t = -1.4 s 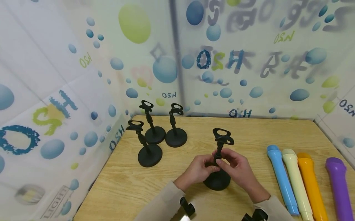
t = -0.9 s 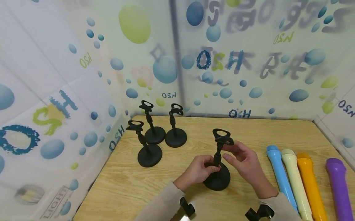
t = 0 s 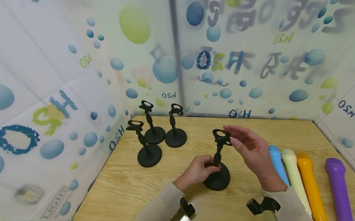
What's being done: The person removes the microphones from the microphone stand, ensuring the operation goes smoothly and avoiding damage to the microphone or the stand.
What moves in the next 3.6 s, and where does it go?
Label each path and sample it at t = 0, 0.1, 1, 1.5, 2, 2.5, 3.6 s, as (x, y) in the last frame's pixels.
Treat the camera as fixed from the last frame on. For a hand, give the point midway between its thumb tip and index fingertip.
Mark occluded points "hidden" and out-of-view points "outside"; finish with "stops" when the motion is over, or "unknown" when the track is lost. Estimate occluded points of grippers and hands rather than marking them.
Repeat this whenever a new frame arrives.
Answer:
black microphone stand: (218, 162) (218, 162) (217, 164) (217, 165) (208, 160) (193, 151) (171, 148)
left hand: (217, 168) (217, 168) (217, 168) (217, 168) (208, 163) (193, 154) (170, 150)
right hand: (228, 134) (227, 134) (224, 142) (226, 142) (224, 142) (214, 144) (212, 147)

